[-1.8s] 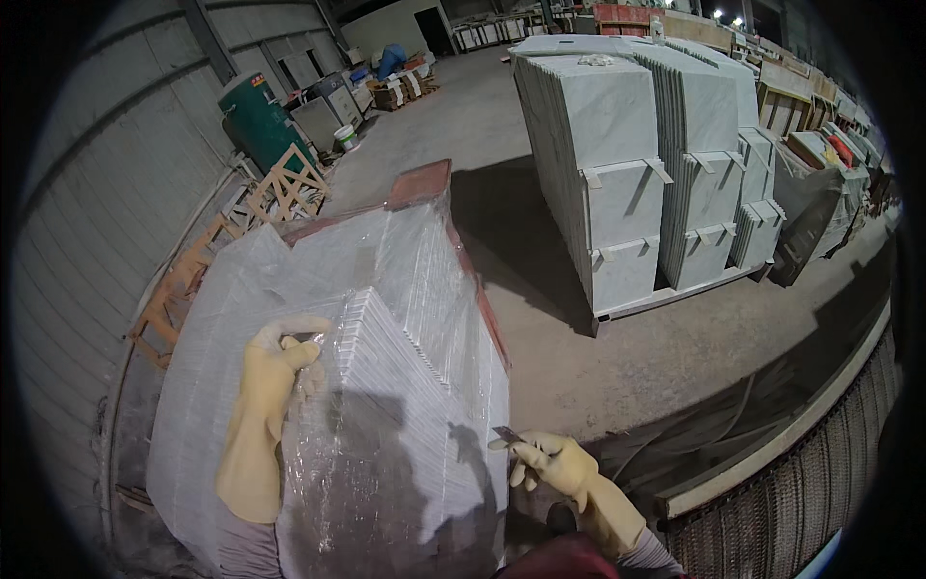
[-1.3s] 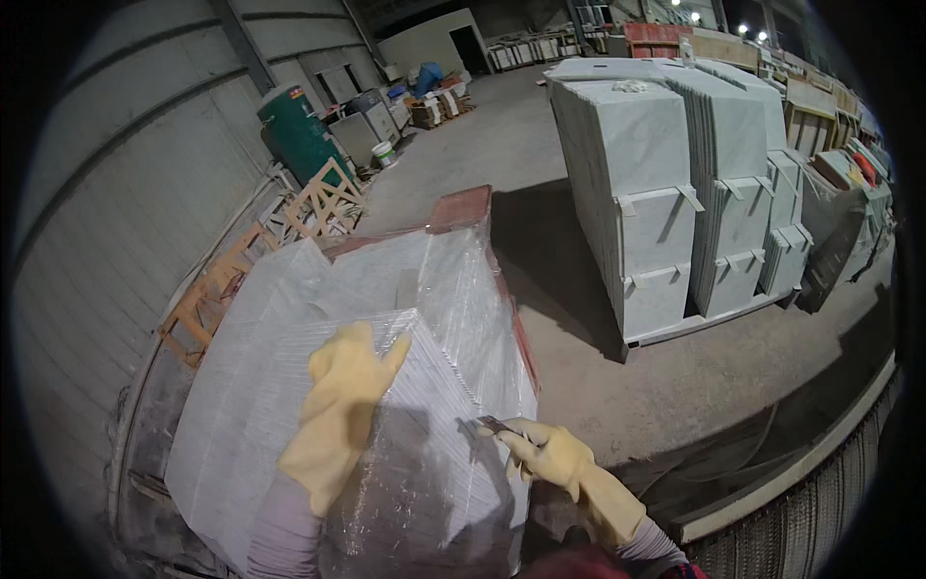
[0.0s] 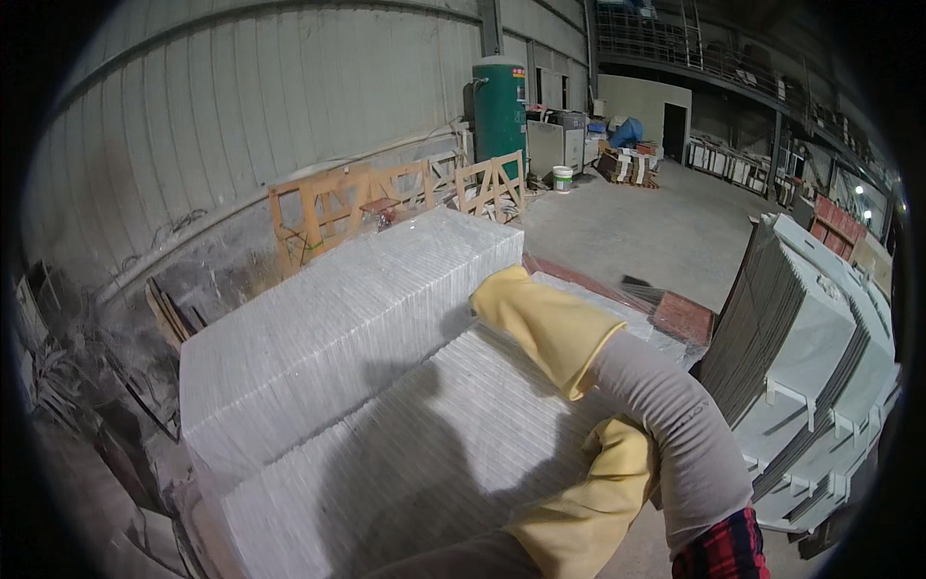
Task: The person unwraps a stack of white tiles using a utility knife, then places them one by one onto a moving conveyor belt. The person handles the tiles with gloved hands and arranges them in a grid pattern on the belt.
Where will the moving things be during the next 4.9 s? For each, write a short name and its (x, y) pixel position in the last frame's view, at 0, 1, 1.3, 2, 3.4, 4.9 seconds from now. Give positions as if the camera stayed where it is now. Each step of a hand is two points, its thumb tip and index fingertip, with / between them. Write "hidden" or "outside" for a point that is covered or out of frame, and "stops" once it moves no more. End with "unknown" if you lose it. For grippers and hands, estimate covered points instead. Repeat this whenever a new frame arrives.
utility knife blade: hidden (666, 409) (704, 472) hidden hidden (660, 332)
clear plastic wrap: (420, 384) (527, 386) (556, 394) (599, 400) (632, 376) (571, 359)
left hand: (607, 458)/(607, 458) (611, 451)/(609, 452) (602, 448)/(598, 450) (591, 431)/(588, 431) (595, 438)/(594, 442) (602, 454)/(598, 454)
right hand: (489, 315)/(485, 311) (733, 428)/(721, 410) (741, 483)/(734, 456) (652, 430)/(627, 426) (740, 296)/(736, 295) (667, 337)/(663, 331)

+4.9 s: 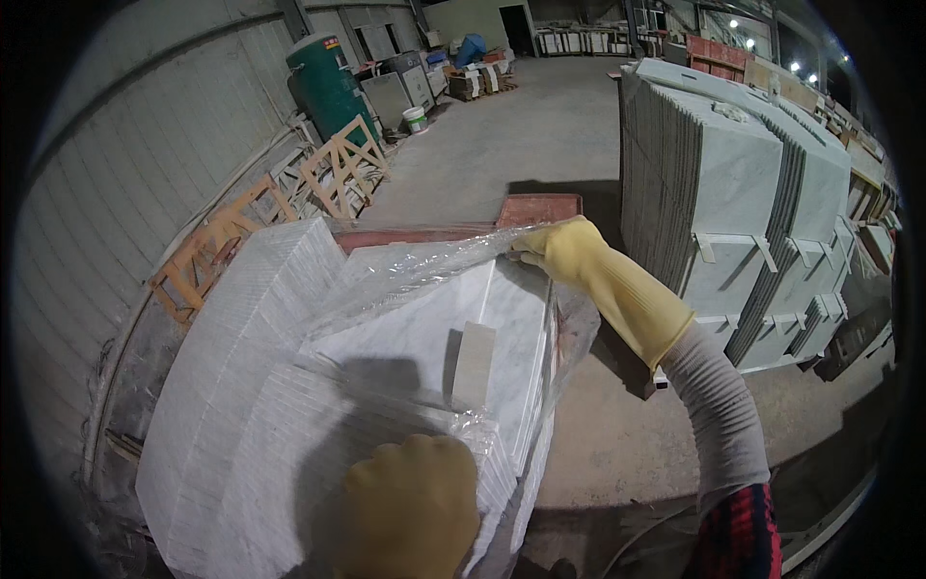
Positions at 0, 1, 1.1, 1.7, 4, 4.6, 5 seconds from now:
utility knife blade: (512, 255) (429, 330) (424, 330) (406, 364) hidden hidden hidden
clear plastic wrap: (383, 355) (348, 404) (348, 405) (363, 458) outside outside (222, 474)
left hand: (448, 468)/(438, 473) (455, 462)/(449, 467) (456, 460)/(449, 466) (448, 429)/(441, 436) outside outside (182, 538)/(187, 536)
right hand: (525, 255)/(519, 249) (492, 348)/(473, 317) (501, 358)/(481, 325) outside/(522, 551) outside outside outside

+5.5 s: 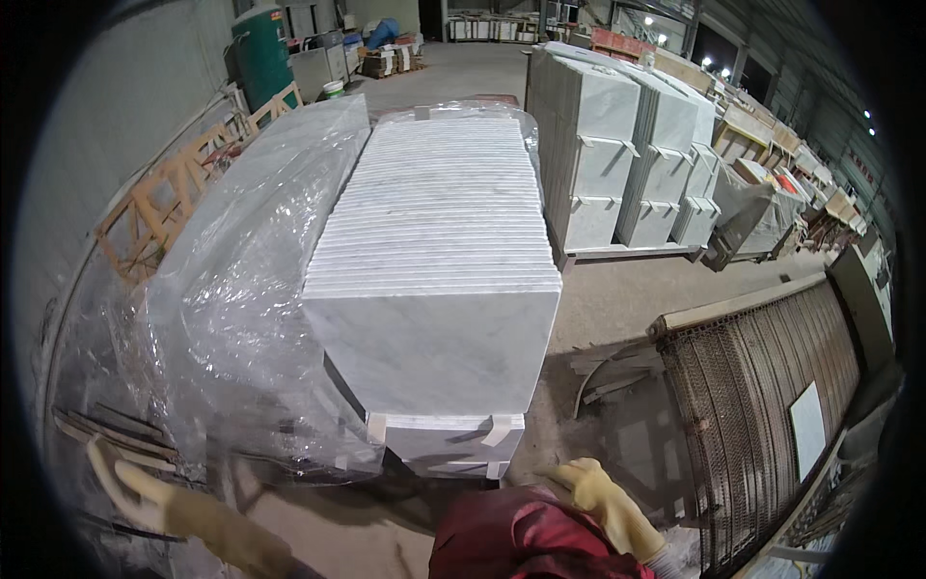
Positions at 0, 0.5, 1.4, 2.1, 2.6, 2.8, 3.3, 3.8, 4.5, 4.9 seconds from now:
white marble tile: (431, 352) (431, 352) (432, 343) (410, 429) (539, 472) (594, 467) (725, 404) (764, 382) (778, 378) (783, 378)
left hand: (128, 458)/(108, 430) (270, 360)/(272, 344) (337, 344)/(325, 322) (359, 403)/(364, 402) (454, 399)/(461, 388) (535, 402)/(542, 389) (694, 379)/(693, 375) (745, 343)/(742, 341) (726, 408)/(726, 410) (740, 436)/(741, 436)
right hand: (546, 488)/(535, 474) (534, 494)/(524, 481) (513, 396)/(547, 348) (508, 412)/(502, 410) (580, 452)/(576, 446) (598, 467)/(598, 461) (739, 462)/(737, 456) (773, 424)/(765, 426) (783, 416)/(786, 417) (747, 402)/(756, 388)

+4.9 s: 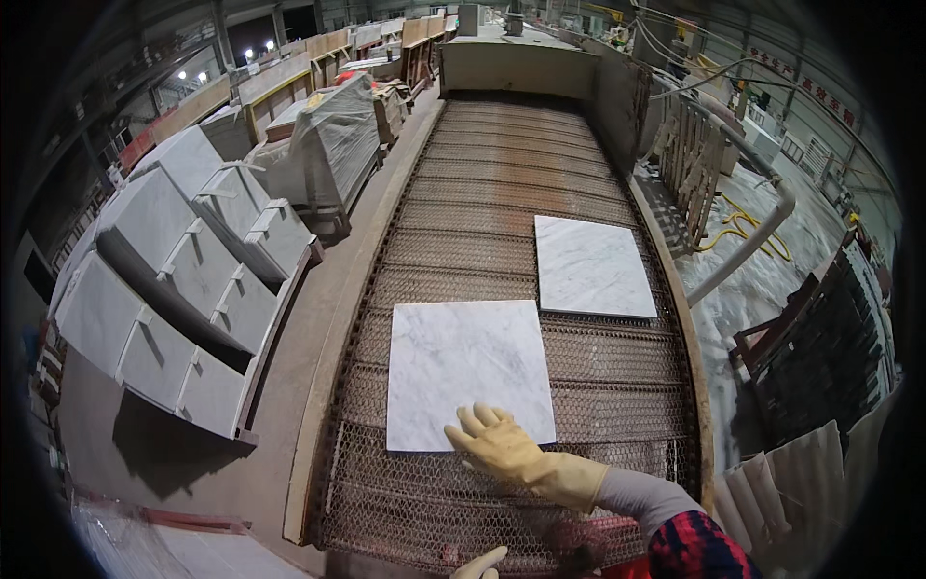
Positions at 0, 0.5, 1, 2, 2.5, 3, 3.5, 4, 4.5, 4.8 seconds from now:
white marble tile: (470, 372) (459, 350) (463, 272) (468, 236) stops
left hand: (489, 572)/(496, 552) outside/(444, 570) outside/(421, 578) outside unknown
right hand: (466, 449)/(455, 423) (451, 421)/(442, 384) (450, 325)/(443, 292) (448, 514)/(425, 497) outside outside unknown

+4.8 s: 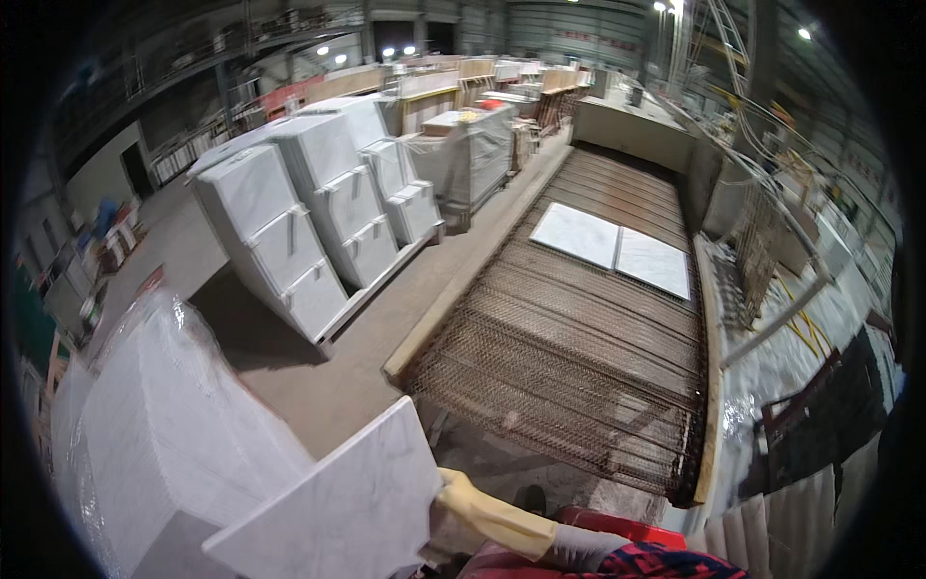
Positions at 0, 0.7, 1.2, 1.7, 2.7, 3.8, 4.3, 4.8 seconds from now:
white marble tile: (340, 507) (611, 384) (639, 351) (647, 345) (654, 312) stops
white marble tile: (181, 550) (181, 550) (181, 550) (181, 550) (181, 550) hidden hidden (329, 498)
left hand: (286, 554)/(283, 546) (572, 350)/(577, 351) (604, 315)/(603, 308) (577, 303)/(579, 301) outside (247, 515)/(241, 507) (261, 517)/(256, 507) (278, 508)/(273, 497)
right hand: (428, 493)/(417, 481) (671, 397)/(664, 399) (688, 363)/(684, 367) (699, 359)/(695, 361) (413, 505)/(401, 507) (278, 556)/(275, 548) (274, 572)/(280, 557) (355, 516)/(358, 507)

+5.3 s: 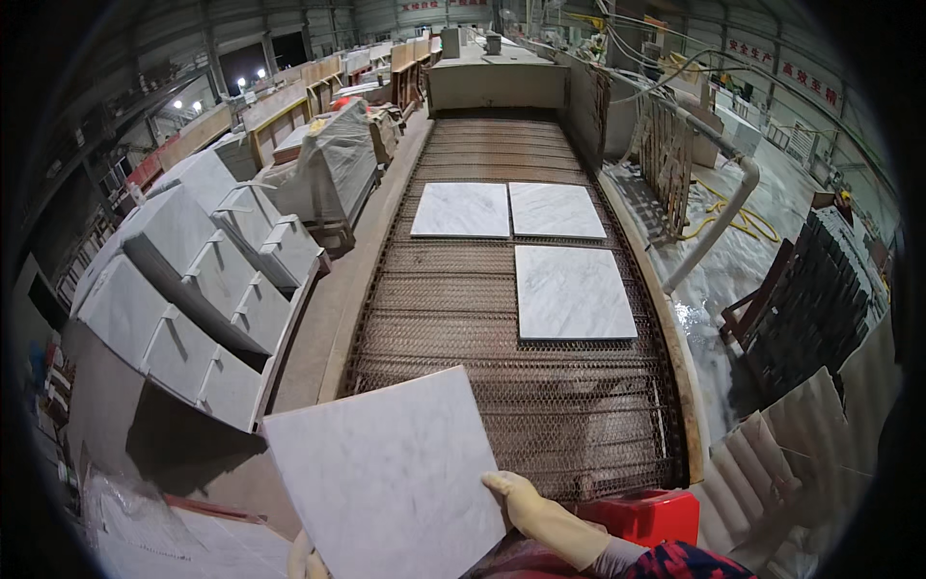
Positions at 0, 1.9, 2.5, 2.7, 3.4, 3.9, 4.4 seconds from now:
white marble tile: (388, 478) (447, 292) (442, 286) stops
left hand: (333, 566)/(322, 544) (390, 422)/(399, 416) (446, 560)/(444, 540) (442, 551)/(438, 528) outside outside unknown
right hand: (482, 474)/(471, 482) (497, 304)/(505, 292) (448, 332)/(442, 308) (445, 328)/(439, 303) outside outside outside

